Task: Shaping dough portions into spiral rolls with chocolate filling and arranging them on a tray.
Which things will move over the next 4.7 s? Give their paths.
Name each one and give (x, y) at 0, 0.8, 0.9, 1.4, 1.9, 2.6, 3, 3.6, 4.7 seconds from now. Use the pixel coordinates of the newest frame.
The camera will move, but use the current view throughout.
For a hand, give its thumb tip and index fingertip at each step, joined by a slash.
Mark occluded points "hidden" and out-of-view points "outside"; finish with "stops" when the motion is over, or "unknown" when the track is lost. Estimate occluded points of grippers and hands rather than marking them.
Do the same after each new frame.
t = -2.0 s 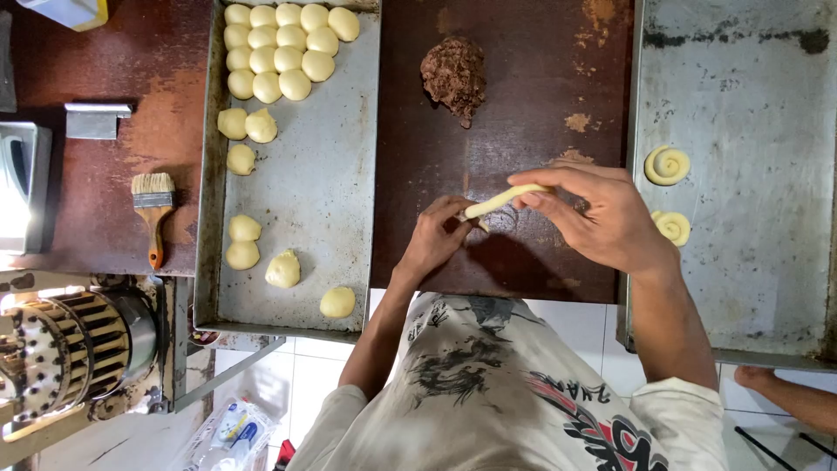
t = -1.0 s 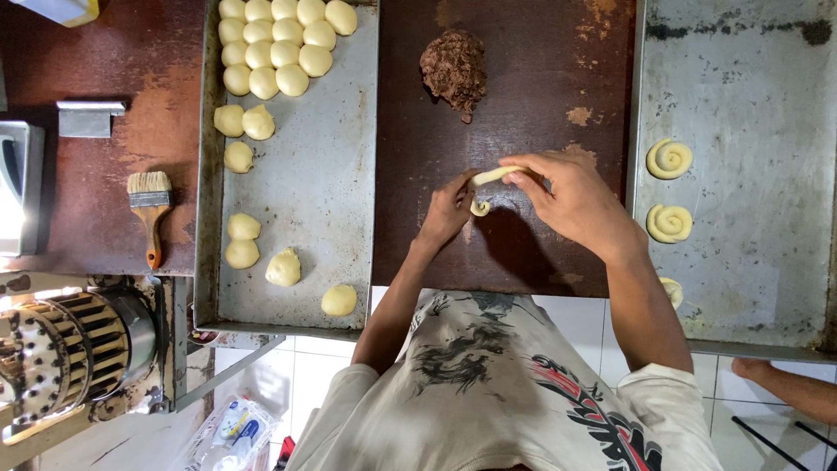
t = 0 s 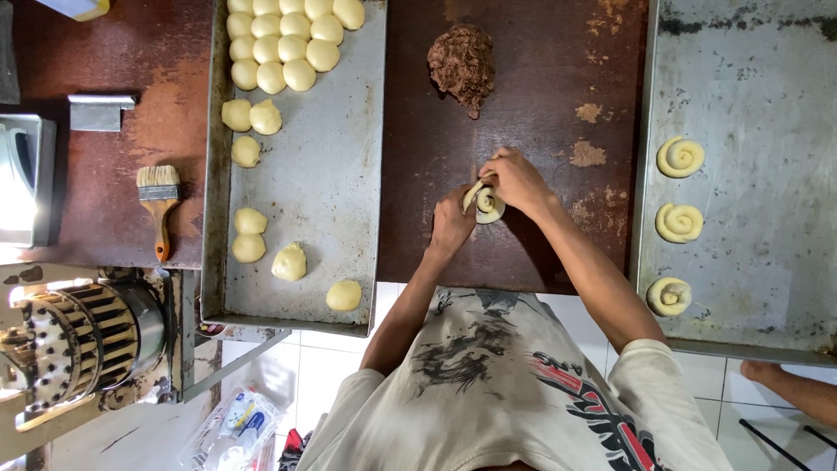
pale yellow dough piece: (485, 203) (493, 205) (494, 204) (504, 200) (650, 119) (708, 62) (721, 54) (718, 63) (718, 63)
pale yellow dough piece: (344, 294) (344, 294) (344, 294) (344, 294) (344, 294) (344, 294) (344, 294) (344, 294) (400, 228)
left hand: (472, 202)/(471, 185) (488, 209)/(486, 188) (488, 209)/(489, 189) (496, 204)/(500, 164) (632, 127)/(656, 70) (734, 22)/(695, 25) (711, 41)/(710, 20) (386, 203)/(391, 194) (366, 204)/(399, 214)
right hand: (488, 189)/(485, 182) (512, 198)/(512, 182) (503, 208)/(510, 185) (511, 209)/(512, 197) (647, 142)/(648, 130) (706, 75)/(711, 65) (716, 73)/(734, 54) (457, 205)/(442, 175) (389, 237)/(395, 224)

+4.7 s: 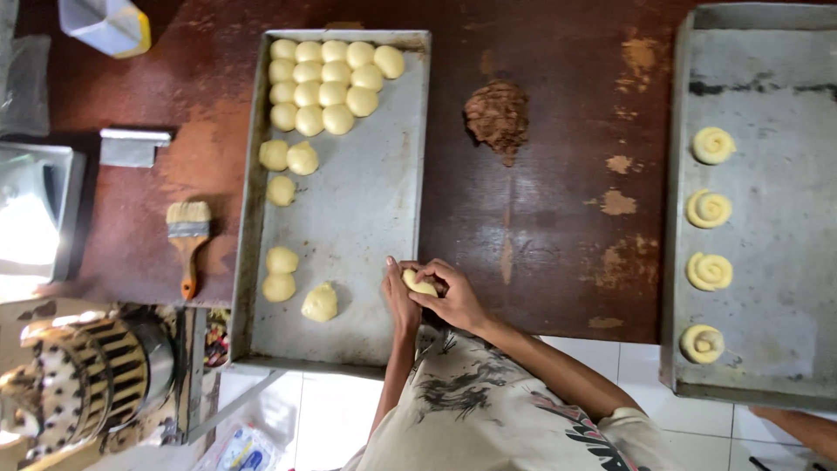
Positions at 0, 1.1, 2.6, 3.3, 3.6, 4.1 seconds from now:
pale yellow dough piece: (418, 283) (539, 205) (513, 245) (511, 242) (511, 239) (488, 235)
small portion of chocolate filling: hidden hidden (503, 143) (516, 158) (512, 222) hidden
left hand: (388, 260)/(419, 270) (436, 251)/(421, 237) (498, 265)/(489, 236) (493, 258)/(487, 235) (492, 253)/(486, 228) (503, 255)/(498, 221)
right hand: (412, 295)/(417, 282) (522, 266)/(501, 235) (510, 150)/(504, 140) (511, 165)/(511, 151) (510, 222)/(502, 213) (506, 241)/(502, 229)

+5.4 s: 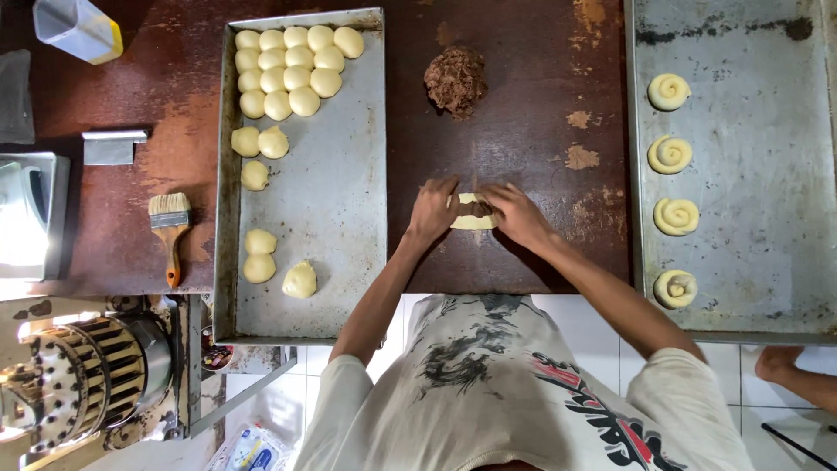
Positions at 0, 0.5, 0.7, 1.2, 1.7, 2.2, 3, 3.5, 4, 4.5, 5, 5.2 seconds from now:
pale yellow dough piece: (473, 213) (472, 222) (474, 213) (468, 197) (478, 196) (473, 203) (488, 189) (504, 154) (504, 154) (476, 176) (487, 172) (494, 195)
left hand: (454, 191)/(458, 176) (445, 204)/(461, 200) (442, 218)/(459, 206) (465, 228)/(468, 205) (465, 204)/(462, 184) (463, 238)/(455, 219) (462, 217)/(472, 206) (485, 225)/(483, 196) (473, 150)/(485, 112) (494, 262)/(492, 223) (489, 176)/(482, 139) (491, 236)/(487, 199)
right hand: (485, 214)/(476, 196) (496, 220)/(488, 210) (495, 223)/(488, 211) (489, 234)/(481, 205) (484, 226)/(480, 195) (487, 251)/(477, 226) (508, 222)/(497, 207) (464, 227)/(496, 189) (474, 138)/(515, 107) (472, 257)/(492, 221) (466, 170)/(483, 132) (474, 233)/(483, 193)

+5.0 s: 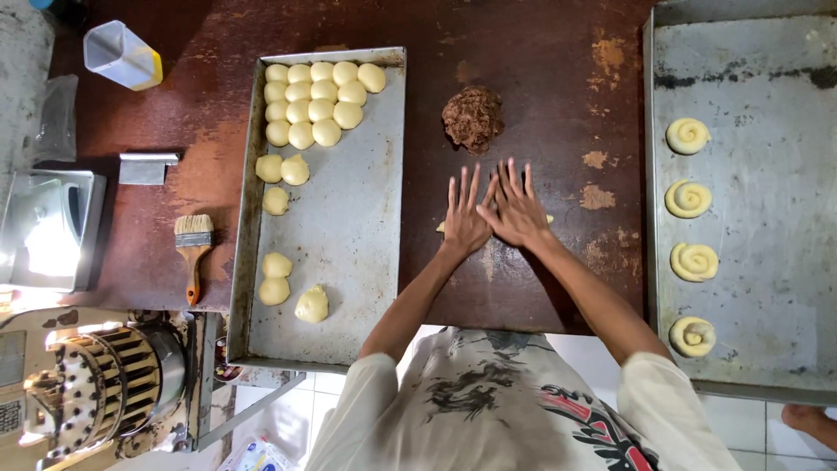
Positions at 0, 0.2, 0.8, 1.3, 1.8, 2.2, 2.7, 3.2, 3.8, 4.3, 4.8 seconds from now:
pale yellow dough piece: (494, 224) (498, 258) (495, 269) (493, 354) (499, 273) (523, 350) (514, 298) (516, 340) (516, 256) (536, 348) (526, 288)
left hand: (501, 209)/(495, 173) (502, 268)/(498, 232) (487, 203)/(471, 172) (483, 303)/(471, 270) (472, 209)/(441, 179) (466, 285)/(454, 256) (460, 237)/(442, 209) (453, 285)/(440, 256) (454, 197)/(431, 167) (465, 305)/(457, 274) (501, 211)/(484, 180)
right hand: (478, 203)/(496, 166) (484, 266)/(494, 226) (495, 199)/(528, 165) (505, 311)/(525, 275) (507, 205)/(545, 172) (516, 288)/(542, 256) (529, 240)/(579, 213) (547, 292)/(569, 255) (557, 197)/(598, 167) (552, 303)/(578, 276) (499, 209)/(522, 172)

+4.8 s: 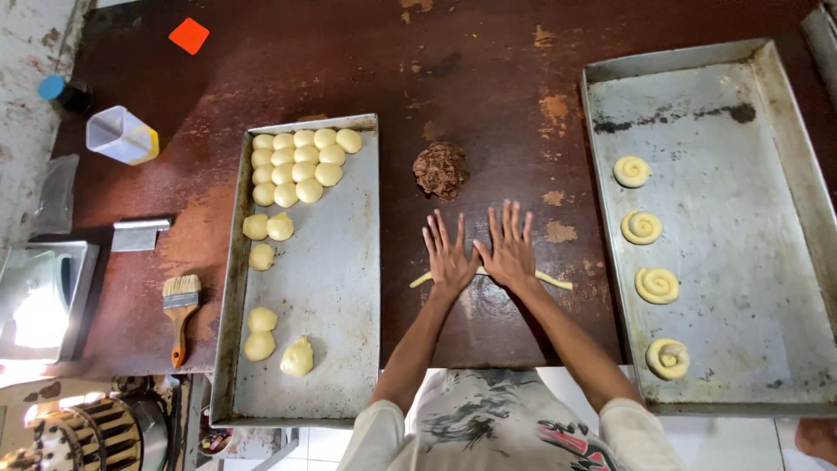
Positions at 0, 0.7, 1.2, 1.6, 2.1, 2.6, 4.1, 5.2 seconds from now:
pale yellow dough piece: (485, 271) (488, 307) (489, 285) (501, 325) (500, 268) (499, 350) (491, 296) (502, 280)
left hand: (478, 241)/(461, 214) (460, 308)/(456, 283) (437, 271)/(423, 247) (433, 317)/(425, 293) (427, 242)/(412, 218) (429, 343)/(413, 317) (460, 312)/(467, 292) (499, 290)/(509, 261)
right hand: (476, 239)/(494, 205) (500, 309)/(526, 276) (525, 265)/(554, 239) (551, 339)/(582, 310) (562, 240)/(582, 213) (569, 358)/(604, 332) (515, 298)/(514, 278) (512, 291)/(509, 276)

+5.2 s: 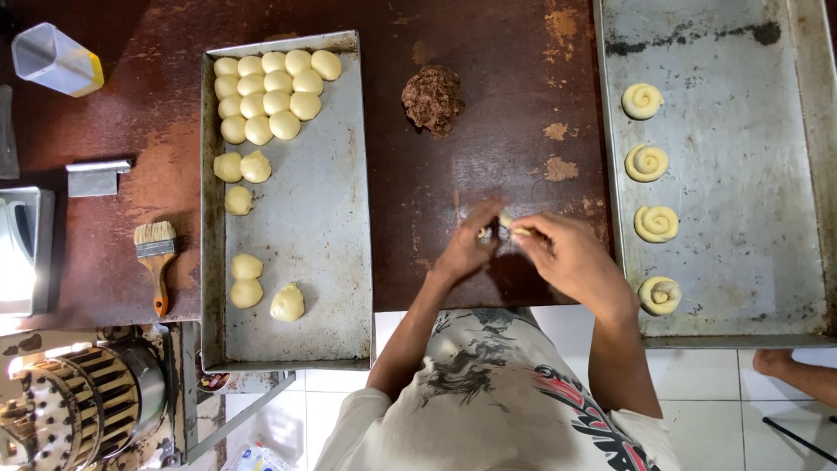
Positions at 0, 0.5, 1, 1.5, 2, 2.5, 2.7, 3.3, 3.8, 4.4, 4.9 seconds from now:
pale yellow dough piece: (504, 225) (479, 224) (486, 223) (488, 227) (484, 228) (494, 225) (536, 192) (657, 33) (644, 39) stops
left hand: (498, 233)/(510, 202) (471, 228)/(469, 216) (479, 225)/(488, 199) (480, 235)/(500, 210) (484, 237)/(494, 220) (499, 225)/(522, 193) (540, 191)/(563, 154) (663, 32)/outside (663, 14)/(646, 5) (503, 115)/(504, 107) (424, 264)/(425, 253)
right hand: (516, 239)/(512, 222) (488, 209)/(480, 197) (505, 234)/(510, 226) (490, 242)/(505, 230) (489, 242)/(509, 228) (502, 240)/(517, 224) (548, 207)/(562, 190) (671, 40)/(691, 16) (663, 37)/(684, 9) (627, 88)/(638, 60) (388, 177)/(382, 164)

